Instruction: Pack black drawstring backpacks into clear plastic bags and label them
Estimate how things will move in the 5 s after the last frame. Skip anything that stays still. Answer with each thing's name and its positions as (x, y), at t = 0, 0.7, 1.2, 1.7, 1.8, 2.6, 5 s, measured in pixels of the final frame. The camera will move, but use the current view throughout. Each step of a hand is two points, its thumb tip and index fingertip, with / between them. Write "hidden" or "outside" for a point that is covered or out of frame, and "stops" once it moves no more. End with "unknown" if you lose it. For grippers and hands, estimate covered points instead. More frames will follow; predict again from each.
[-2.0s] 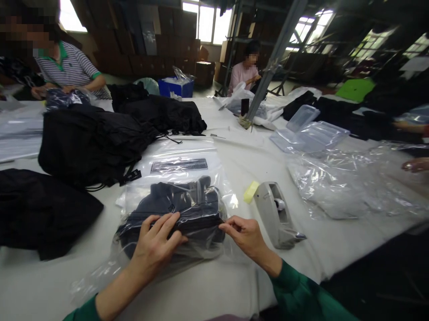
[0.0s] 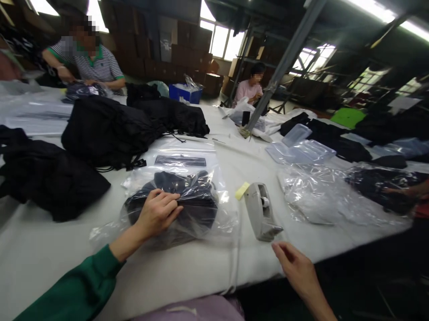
black backpack in clear plastic bag: (174, 210) (168, 211) (167, 208) (171, 205) (169, 205) (165, 204) hidden
left hand: (180, 206)/(176, 210) (180, 208)/(174, 208) (189, 206)/(183, 203) (193, 206)/(188, 200) (190, 206)/(188, 198) (100, 225)/(110, 233) unknown
right hand: (273, 248)/(272, 251) (194, 206)/(201, 206) (196, 205)/(200, 207) (202, 183)/(205, 185) (194, 191)/(193, 188) (155, 208)/(163, 210) (282, 254)/(280, 259)

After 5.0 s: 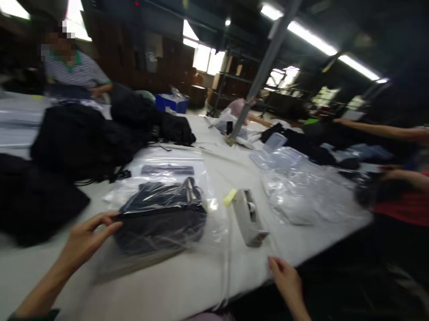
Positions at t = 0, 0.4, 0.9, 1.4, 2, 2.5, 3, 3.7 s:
black backpack in clear plastic bag: hidden (156, 220) (150, 219) (151, 216) (165, 210) (163, 206) (190, 192) (165, 230)
right hand: (270, 252)/(269, 258) (154, 247)/(161, 249) (133, 216)/(138, 214) (138, 198)/(136, 190) (147, 220)/(138, 208) (172, 223)/(179, 191) (211, 206)/(202, 199) (194, 249)/(193, 217)

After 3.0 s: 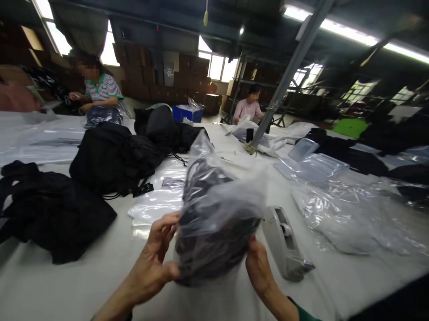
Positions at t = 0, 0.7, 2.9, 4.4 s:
black backpack in clear plastic bag: (214, 218) (187, 260) hidden (196, 260)
yellow label backing strip: (255, 214) (255, 214) (250, 204) (258, 233)
right hand: (242, 240)/(227, 227) (229, 306)/(224, 257) (252, 198)/(249, 196) (269, 219)/(264, 206)

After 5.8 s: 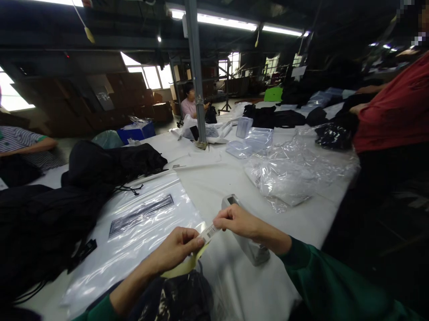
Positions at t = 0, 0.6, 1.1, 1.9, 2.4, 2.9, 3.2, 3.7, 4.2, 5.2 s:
black backpack in clear plastic bag: (171, 299) (171, 299) (171, 299) (171, 299) outside outside outside outside outside outside
yellow label backing strip: (191, 259) (191, 252) (192, 249) (197, 231) stops
white barcode label: (210, 232) (211, 228) (214, 215) (105, 267) (142, 260) (113, 290) (121, 294) (122, 295) (126, 297) (122, 295)
left hand: (207, 238)/(197, 252) (206, 231)/(190, 247) (209, 221)/(196, 241) (73, 302)/(98, 273) outside/(120, 289) outside/(125, 317) outside/(126, 317) outside/(129, 297) outside/(129, 303) outside/(125, 290)
right hand: (215, 223)/(218, 232) (215, 220)/(217, 228) (221, 211)/(222, 218) (112, 256)/(112, 260) (145, 256)/(152, 258) (121, 280)/(130, 281) (133, 282)/(134, 286) (136, 287)/(132, 294) (143, 286)/(142, 294) (137, 289)/(134, 291)

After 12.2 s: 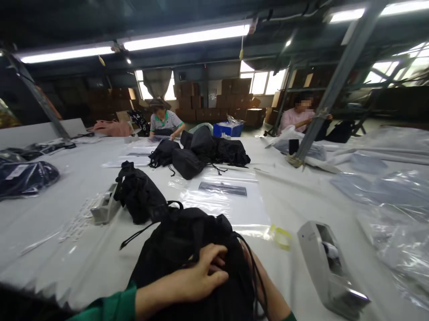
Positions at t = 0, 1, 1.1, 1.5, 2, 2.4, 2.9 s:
black drawstring backpack: (194, 263) (212, 287) (213, 287) (215, 279) (217, 278) (217, 284) (219, 279)
left hand: (226, 269)/(231, 245) (195, 255)/(196, 226) (208, 274)/(210, 237) (217, 242)/(217, 246) (221, 259)/(221, 263) (217, 221)/(218, 225) (215, 227)/(216, 232)
right hand: (243, 233)/(225, 235) (259, 250)/(264, 237) (249, 236)/(252, 222) (216, 217)/(219, 204) (220, 227)/(211, 227) (230, 246)/(230, 252) (219, 248)/(219, 250)

